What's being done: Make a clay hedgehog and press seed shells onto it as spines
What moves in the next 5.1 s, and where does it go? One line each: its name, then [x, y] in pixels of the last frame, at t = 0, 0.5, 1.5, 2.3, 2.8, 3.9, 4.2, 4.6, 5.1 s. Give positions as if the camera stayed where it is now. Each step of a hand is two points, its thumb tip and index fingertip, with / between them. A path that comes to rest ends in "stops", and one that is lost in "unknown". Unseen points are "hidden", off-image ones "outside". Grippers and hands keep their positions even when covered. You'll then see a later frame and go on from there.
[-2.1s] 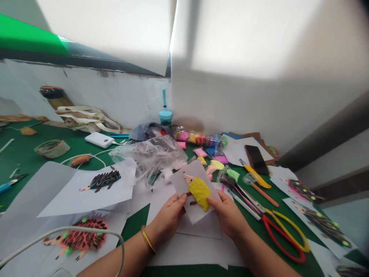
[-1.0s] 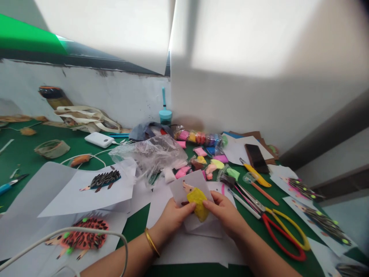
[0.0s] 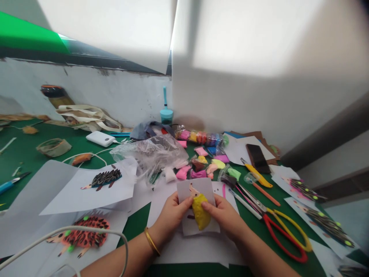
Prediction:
right hand: [202, 202]/[195, 199] [200, 208]/[195, 199] [196, 208]/[192, 202] [198, 205]/[194, 199] [202, 199]/[194, 195] [201, 202]/[194, 194] [199, 203]/[194, 195] [198, 205]/[193, 197] [200, 201]/[194, 197]

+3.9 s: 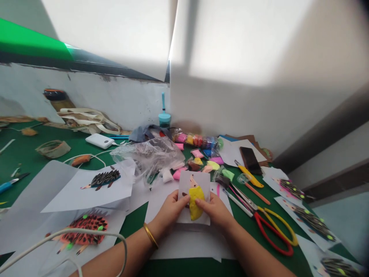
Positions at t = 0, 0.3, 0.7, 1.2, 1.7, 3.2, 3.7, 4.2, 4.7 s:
white card with yellow clay hedgehog: [194, 199] [193, 199] [192, 201] [193, 203] [192, 203] [191, 195] [191, 195] [193, 201] [194, 207]
left hand: [192, 195]/[193, 193] [194, 198]/[193, 193] [193, 197]/[193, 191] [195, 199]/[193, 192] [197, 202]/[195, 194] [196, 201]/[192, 190] [195, 200]/[193, 191] [194, 198]/[193, 191] [193, 197]/[193, 193]

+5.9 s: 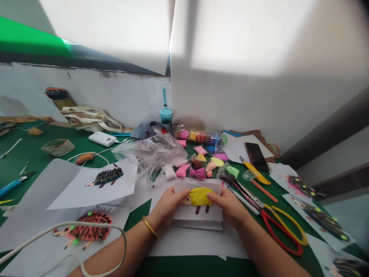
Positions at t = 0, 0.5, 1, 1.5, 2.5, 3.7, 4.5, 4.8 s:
white card with yellow clay hedgehog: [198, 200] [198, 203] [199, 206] [196, 220] [192, 220] [192, 213] [189, 222] [188, 223]
left hand: [192, 190]/[196, 188] [191, 191]/[189, 183] [193, 197]/[189, 184] [194, 216]/[192, 211] [195, 208]/[193, 209] [195, 199]/[194, 197] [199, 205]/[198, 205] [199, 206]/[198, 206]
right hand: [206, 195]/[200, 193] [204, 197]/[201, 196] [203, 199]/[200, 197] [198, 210]/[196, 206] [198, 209]/[197, 208] [201, 199]/[200, 199] [205, 208]/[193, 200] [205, 209]/[193, 202]

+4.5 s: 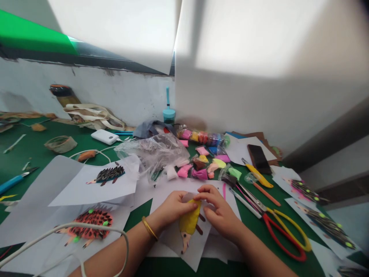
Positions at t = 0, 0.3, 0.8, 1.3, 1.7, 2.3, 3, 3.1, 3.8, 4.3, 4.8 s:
white card with yellow clay hedgehog: [190, 223] [190, 224] [190, 222] [190, 226] [189, 226] [196, 218] [199, 196] [199, 197] [197, 200] stops
left hand: [201, 207]/[200, 207] [202, 207]/[200, 208] [200, 205]/[199, 206] [201, 210]/[202, 210] [200, 209]/[201, 210] [199, 209]/[196, 206] [185, 182]/[191, 185] [190, 190]/[193, 187] [192, 196]/[194, 190] [191, 191]/[188, 186] [191, 191]/[185, 183]
right hand: [207, 210]/[195, 201] [207, 211]/[195, 203] [209, 208]/[199, 202] [201, 206]/[200, 206] [200, 208]/[196, 198] [203, 202]/[202, 202] [213, 187]/[210, 192] [212, 188]/[209, 190] [203, 197]/[203, 189] stops

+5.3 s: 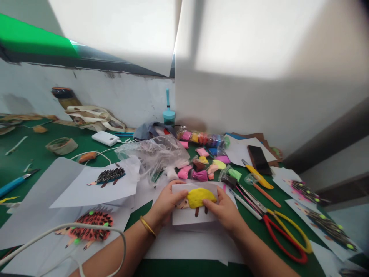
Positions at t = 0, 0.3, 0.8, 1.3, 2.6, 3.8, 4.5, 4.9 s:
white card with yellow clay hedgehog: [197, 202] [196, 207] [197, 209] [200, 211] [198, 209] stops
left hand: [191, 191]/[185, 184] [193, 196]/[187, 186] [194, 196]/[188, 183] [185, 186]/[185, 184] [196, 225]/[201, 188] [160, 168]/[164, 153] [158, 153]/[156, 150] [167, 154]/[165, 150]
right hand: [202, 199]/[203, 191] [206, 197]/[203, 194] [206, 197]/[204, 197] [214, 193]/[207, 187] [213, 207]/[198, 204] [213, 199]/[203, 189] stops

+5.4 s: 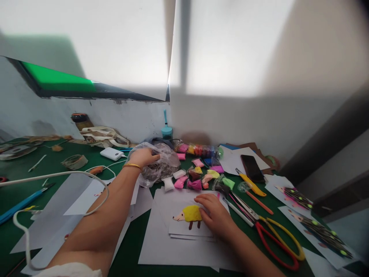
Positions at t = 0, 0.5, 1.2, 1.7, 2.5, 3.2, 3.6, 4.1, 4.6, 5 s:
white card with yellow clay hedgehog: [191, 218] [191, 218] [191, 218] [191, 218] [192, 222] [193, 226] stops
handful of dark seed shells: hidden hidden hidden [156, 162] [190, 192] [194, 206] stops
left hand: [159, 157]/[151, 159] [161, 159]/[160, 159] [165, 164]/[163, 161] [154, 160]/[155, 164] [192, 193]/[191, 195] [195, 197]/[194, 198] [184, 205]/[183, 203] [179, 210]/[179, 204] [179, 210]/[179, 205] [177, 208]/[178, 207]
right hand: [202, 209]/[194, 201] [203, 209]/[194, 201] [203, 208]/[195, 200] [205, 208]/[197, 199] [209, 209]/[200, 208] [208, 210]/[203, 211] [208, 208]/[205, 211] [201, 206]/[199, 207] [204, 201]/[201, 201] [195, 206]/[186, 209]

